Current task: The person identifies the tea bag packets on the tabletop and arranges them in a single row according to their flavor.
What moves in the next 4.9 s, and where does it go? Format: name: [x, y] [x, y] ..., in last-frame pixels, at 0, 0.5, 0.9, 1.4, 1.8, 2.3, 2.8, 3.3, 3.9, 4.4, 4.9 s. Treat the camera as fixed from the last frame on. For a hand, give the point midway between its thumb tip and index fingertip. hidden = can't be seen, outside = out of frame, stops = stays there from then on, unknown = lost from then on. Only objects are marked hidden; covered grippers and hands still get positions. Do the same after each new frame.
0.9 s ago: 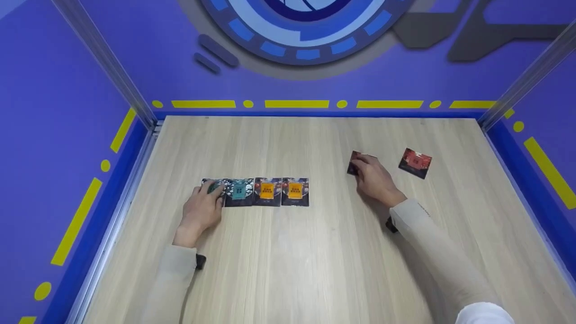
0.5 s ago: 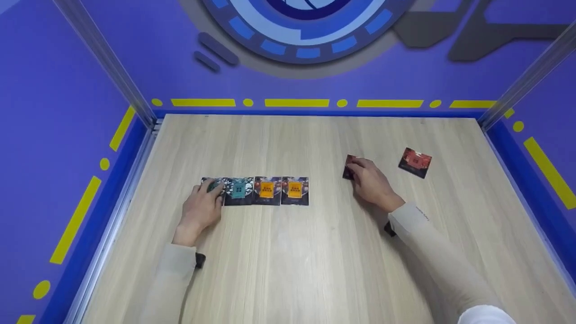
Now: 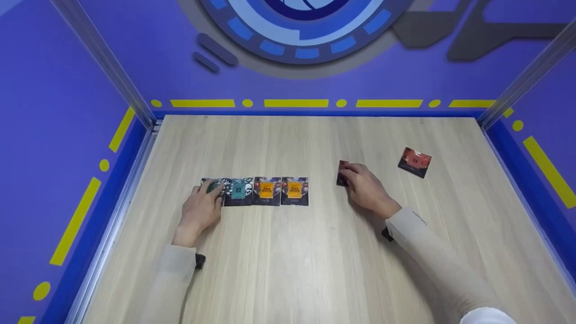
red tea bag packet: [351, 175] [343, 180] [337, 183] [331, 186] [327, 189] stops
right hand: [347, 179] [339, 184] [332, 188] [327, 191] [323, 194] [321, 197] [320, 198] [324, 196] [351, 184] [376, 172] [396, 165]

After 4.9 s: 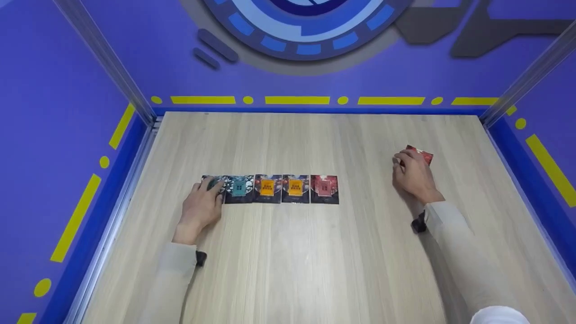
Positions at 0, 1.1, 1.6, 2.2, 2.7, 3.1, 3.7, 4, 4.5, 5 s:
red tea bag packet: [417, 160] [415, 161] [414, 163] [409, 168] [405, 172] [400, 175] [392, 178] [385, 180] [373, 185] [363, 189]
right hand: [398, 163] [412, 162] [409, 166] [405, 171] [401, 175] [396, 179] [387, 183] [380, 185] [365, 191] [355, 194]

